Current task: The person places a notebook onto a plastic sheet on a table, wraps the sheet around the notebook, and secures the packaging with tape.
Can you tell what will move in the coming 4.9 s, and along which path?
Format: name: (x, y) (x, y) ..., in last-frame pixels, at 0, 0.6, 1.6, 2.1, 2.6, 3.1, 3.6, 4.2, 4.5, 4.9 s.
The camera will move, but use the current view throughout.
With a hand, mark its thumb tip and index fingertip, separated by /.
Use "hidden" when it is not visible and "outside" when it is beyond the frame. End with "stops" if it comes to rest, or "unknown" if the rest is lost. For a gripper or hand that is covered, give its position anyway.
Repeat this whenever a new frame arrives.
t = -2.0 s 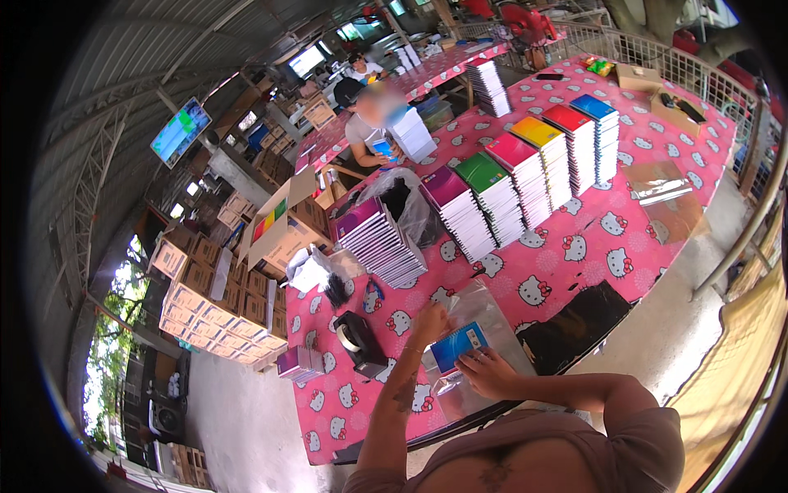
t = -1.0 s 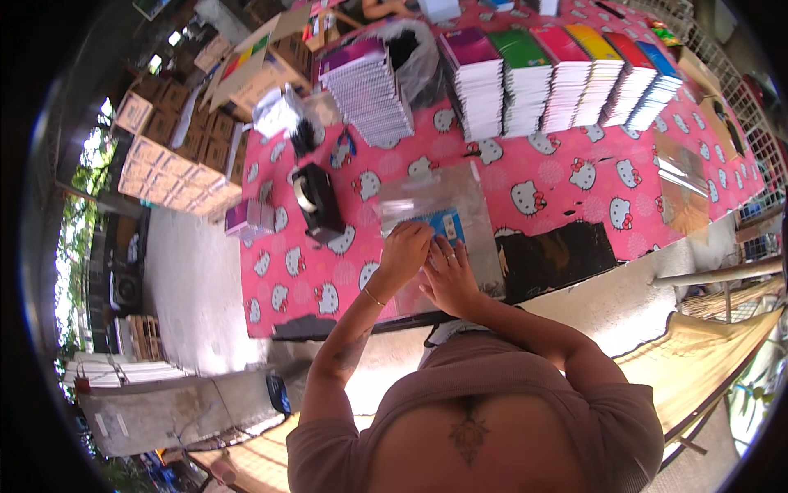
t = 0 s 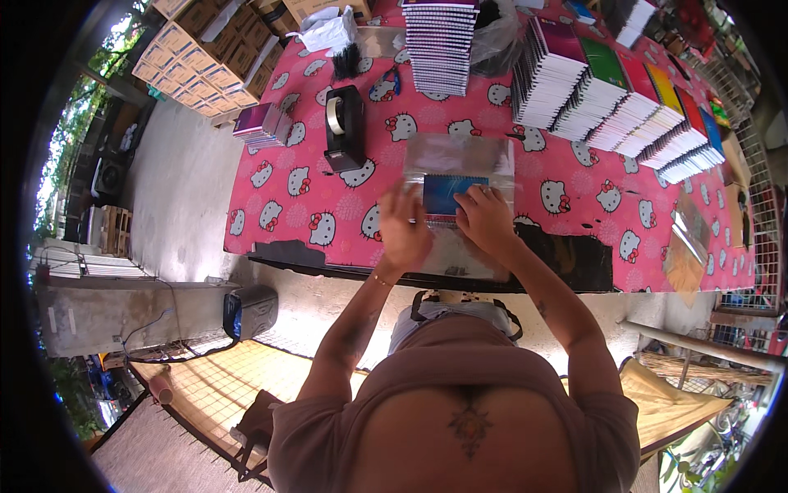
left hand: (420, 198)/(418, 186) (394, 177)/(408, 186) (449, 214)/(454, 207) (442, 223)/(446, 204) (323, 154)/(324, 154) (347, 178)/(344, 179) (453, 215)/(434, 208) (430, 211)/(426, 188) (451, 222)/(436, 177) (326, 152)/(324, 149)
right hand: (459, 214)/(458, 199) (456, 210)/(453, 198) (448, 241)/(447, 216) (475, 225)/(468, 206) (471, 228)/(464, 211) (473, 228)/(467, 214) (467, 226)/(467, 207) (486, 171)/(472, 162) (474, 216)/(476, 168) (468, 216)/(458, 192)

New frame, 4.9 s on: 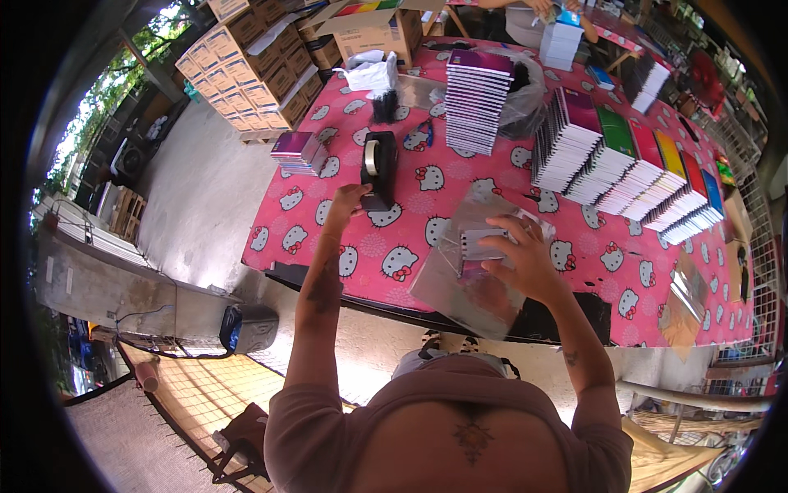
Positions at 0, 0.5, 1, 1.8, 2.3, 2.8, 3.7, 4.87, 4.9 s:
bundle of spiral notebooks with blue and purple covers: (484, 250) (488, 254) (484, 247) (479, 254) (482, 260) (474, 255) (469, 249) stops
clear plastic wrapping sheet: (486, 244) (488, 250) (482, 245) (480, 246) (484, 253) (477, 249) (468, 244) stops
left hand: (366, 187)/(364, 184) (386, 215)/(390, 208) (459, 238)/(467, 233) (478, 243)/(477, 222) (475, 263)/(480, 241) (468, 240)/(470, 215) (359, 198)/(357, 202) (348, 206)/(347, 208) (344, 206)/(341, 207)
right hand: (490, 264)/(484, 242) (476, 260)/(477, 236) (492, 259)/(500, 228) (489, 233)/(485, 213) (489, 261)/(487, 242) (482, 237)/(490, 222) stops

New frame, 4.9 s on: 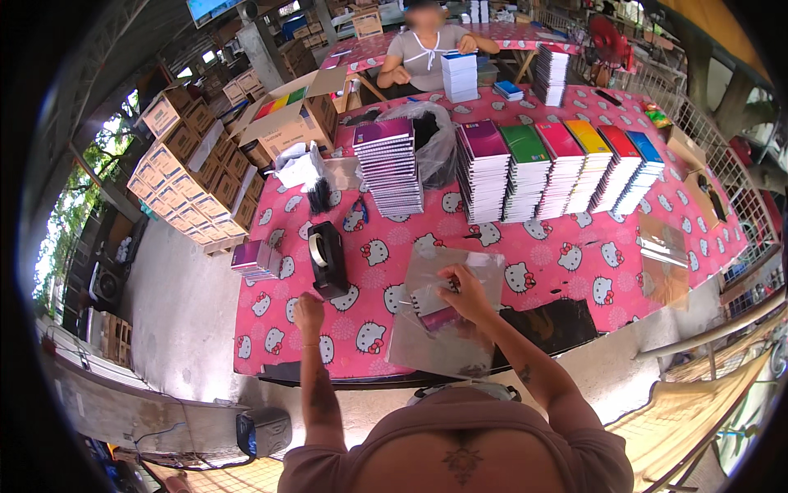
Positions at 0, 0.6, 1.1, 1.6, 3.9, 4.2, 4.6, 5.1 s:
bundle of spiral notebooks with blue and purple covers: (435, 307) (442, 309) (442, 304) (441, 299) (440, 326) stops
clear plastic wrapping sheet: (435, 303) (433, 309) (440, 303) (435, 301) (432, 319) (432, 319) (445, 310) (447, 315)
left hand: (316, 296)/(314, 297) (420, 286)/(418, 282) (444, 278)/(444, 283) (463, 316)/(449, 273) unknown
right hand: (442, 291)/(446, 274) (451, 288)/(458, 270) (451, 289)/(456, 271) (486, 300)/(478, 297) unknown

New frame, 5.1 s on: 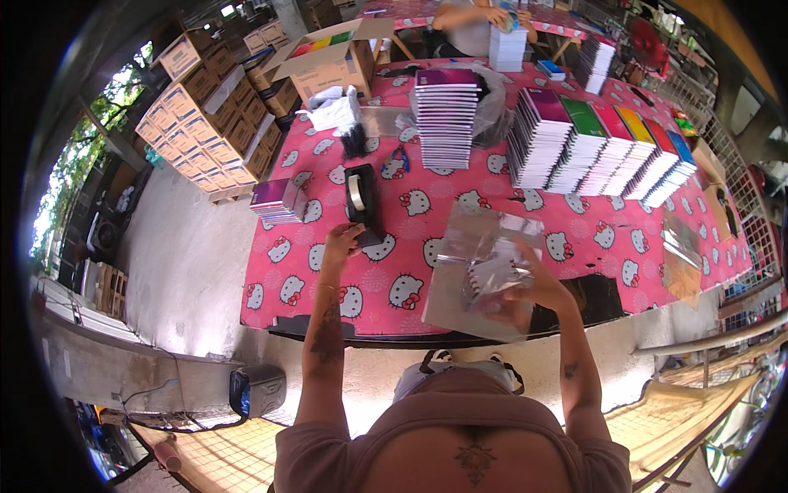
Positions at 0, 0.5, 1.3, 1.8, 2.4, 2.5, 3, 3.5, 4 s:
left hand: (358, 225)/(355, 224) (352, 242)/(348, 245) (473, 268)/(482, 265) (498, 261)/(498, 224) (484, 279)/(487, 257) (485, 289)/(488, 267) (485, 276)/(484, 256) (359, 223)/(350, 224) (345, 242)/(345, 244)
right hand: (505, 295)/(514, 241) (482, 295)/(489, 276) (518, 301)/(532, 267) (500, 308)/(494, 281) (506, 292)/(496, 256) (504, 297)/(496, 269) (499, 280)/(501, 261) stops

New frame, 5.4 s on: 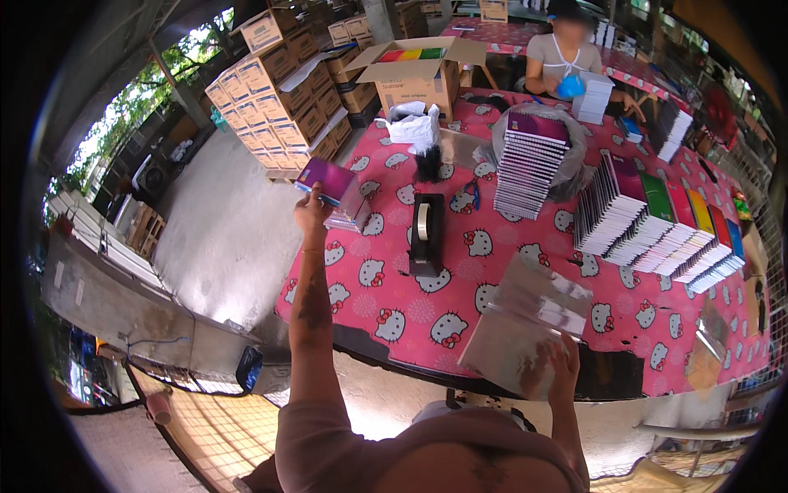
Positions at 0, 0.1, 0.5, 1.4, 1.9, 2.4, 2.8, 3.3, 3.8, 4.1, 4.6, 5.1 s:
blue spiral notebook: (735, 239) (735, 239) (735, 239) (742, 260) (663, 350) (663, 350) hidden hidden hidden hidden hidden hidden
red spiral notebook: (719, 224) (719, 224) (719, 224) (727, 226) (670, 347) (768, 344) stops
green spiral notebook: (656, 197) (656, 197) (656, 197) (656, 197) (656, 197) (692, 244) (664, 343) (706, 341) (706, 341) (706, 341) hidden hidden
yellow spiral notebook: (701, 212) (701, 212) (701, 212) (701, 212) (701, 212) (741, 271) (759, 348) (759, 348) (759, 348) (759, 348) (759, 348) hidden
pink spiral notebook: (681, 205) (681, 205) (681, 205) (681, 205) (681, 205) (681, 205) (681, 205) (693, 336) (719, 343) stops
pink spiral notebook: hidden hidden hidden hidden hidden hidden hidden (703, 278) (674, 346) stops
purple spiral notebook: (627, 180) (627, 180) (627, 180) (627, 180) (627, 180) (627, 180) (627, 180) (627, 180) (637, 178) (652, 205) hidden hidden
yellow spiral notebook: hidden hidden hidden hidden hidden (708, 220) (708, 220) (708, 220) (707, 219) (730, 253) (700, 312) (659, 340)
left hand: (324, 182)/(324, 192) (312, 180)/(318, 194) (303, 178)/(296, 198) (717, 247)/(723, 237) (630, 370)/(641, 358) (663, 262)/(680, 248) (641, 344)/(653, 330) (689, 297)/(690, 286) (652, 215)/(659, 196) (649, 248)/(662, 232) (692, 343)/(708, 320) (641, 278)/(644, 251)
right hand: (561, 349)/(565, 335) (559, 359)/(564, 347) (577, 366)/(581, 357) (739, 287)/(746, 275) (659, 333)/(656, 318) (700, 286)/(705, 275) (683, 311)/(691, 289) (662, 352)/(666, 342) (704, 241)/(705, 225) (737, 272)/(739, 263) (719, 311)/(714, 300) (678, 233)/(683, 217)

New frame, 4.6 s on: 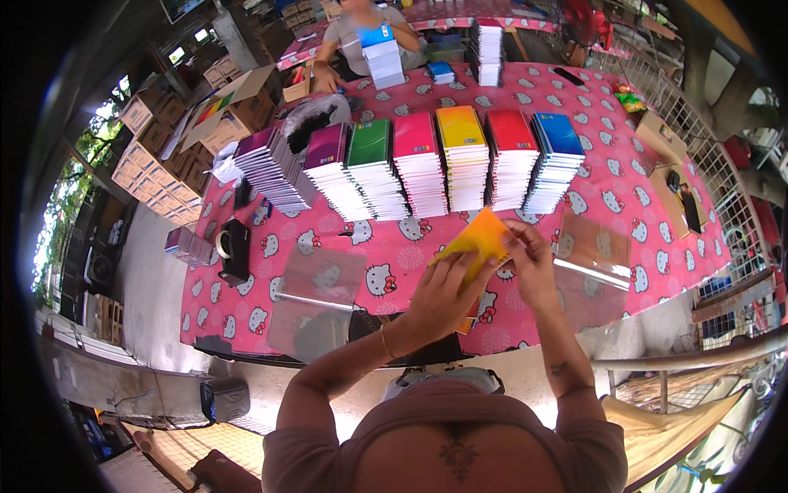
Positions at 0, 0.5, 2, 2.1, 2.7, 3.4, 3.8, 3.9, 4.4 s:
blue spiral notebook: hidden hidden (316, 349) (260, 329) (293, 331) (295, 322) (297, 316) (292, 309) (305, 292)
yellow spiral notebook: (474, 245) (444, 289) hidden hidden hidden hidden hidden hidden hidden
stack of assorted spiral notebooks: hidden (450, 298) (316, 331) (262, 314) (298, 316) (299, 321) (302, 311) (299, 308) (311, 294)
left hand: (469, 289)/(475, 255) (385, 230)/(363, 204) (307, 342)/(287, 318) (278, 336)/(257, 309) (309, 333)/(289, 298) (311, 344)/(280, 299) (292, 311)/(280, 299) (286, 302)/(286, 300) (293, 284)/(294, 300)
right hand: (509, 235)/(504, 221) (384, 169)/(382, 149) (339, 310)/(347, 289) (338, 320)/(344, 285) (297, 339)/(309, 288) (310, 339)/(313, 303) (316, 324)/(330, 295) (317, 314)/(327, 297) (326, 288)/(340, 290)

